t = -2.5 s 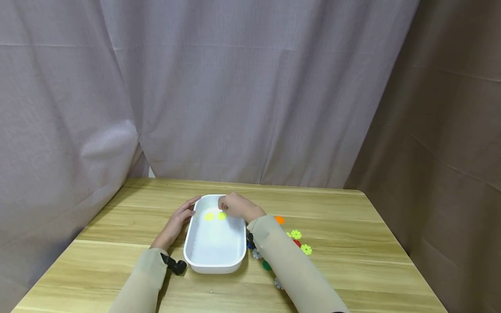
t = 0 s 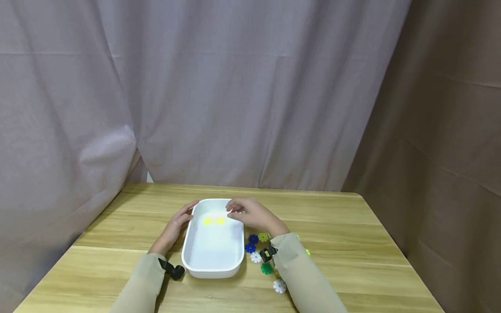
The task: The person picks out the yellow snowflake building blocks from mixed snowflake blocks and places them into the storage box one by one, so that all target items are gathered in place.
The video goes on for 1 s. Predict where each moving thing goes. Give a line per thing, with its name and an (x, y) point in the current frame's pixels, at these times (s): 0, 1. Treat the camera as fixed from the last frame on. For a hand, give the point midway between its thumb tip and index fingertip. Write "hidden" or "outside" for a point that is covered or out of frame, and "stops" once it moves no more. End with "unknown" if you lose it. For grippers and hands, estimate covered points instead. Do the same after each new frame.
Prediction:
right hand: (236, 211) (290, 223)

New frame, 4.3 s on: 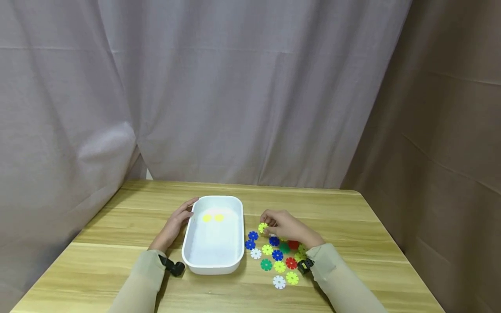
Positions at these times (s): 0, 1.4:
yellow snowflake block: (262, 228) (231, 213)
right hand: (270, 226) (237, 211)

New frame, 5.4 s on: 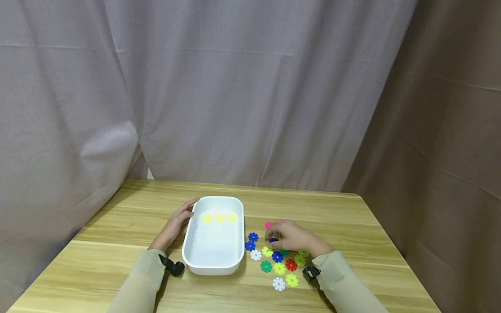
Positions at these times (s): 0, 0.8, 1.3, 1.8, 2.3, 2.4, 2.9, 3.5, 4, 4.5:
yellow snowflake block: (267, 251) (267, 250) (266, 250) (266, 250) (266, 247) (266, 246) (265, 243) (263, 236) (244, 226) (213, 231)
right hand: (275, 242) (276, 247) (276, 249) (275, 249) (275, 244) (275, 244) (274, 240) (272, 233) (253, 223) (224, 226)

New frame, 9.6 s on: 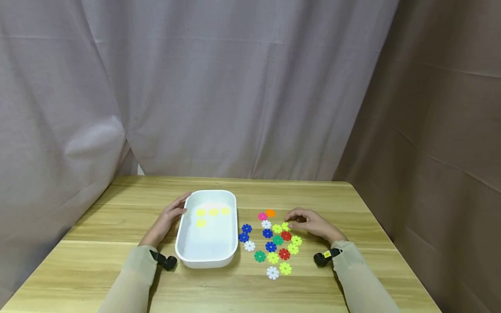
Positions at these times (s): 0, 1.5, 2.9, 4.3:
yellow snowflake block: (286, 226) (285, 225) (288, 221) (275, 208)
right hand: (296, 221) (295, 224) (297, 220) (285, 206)

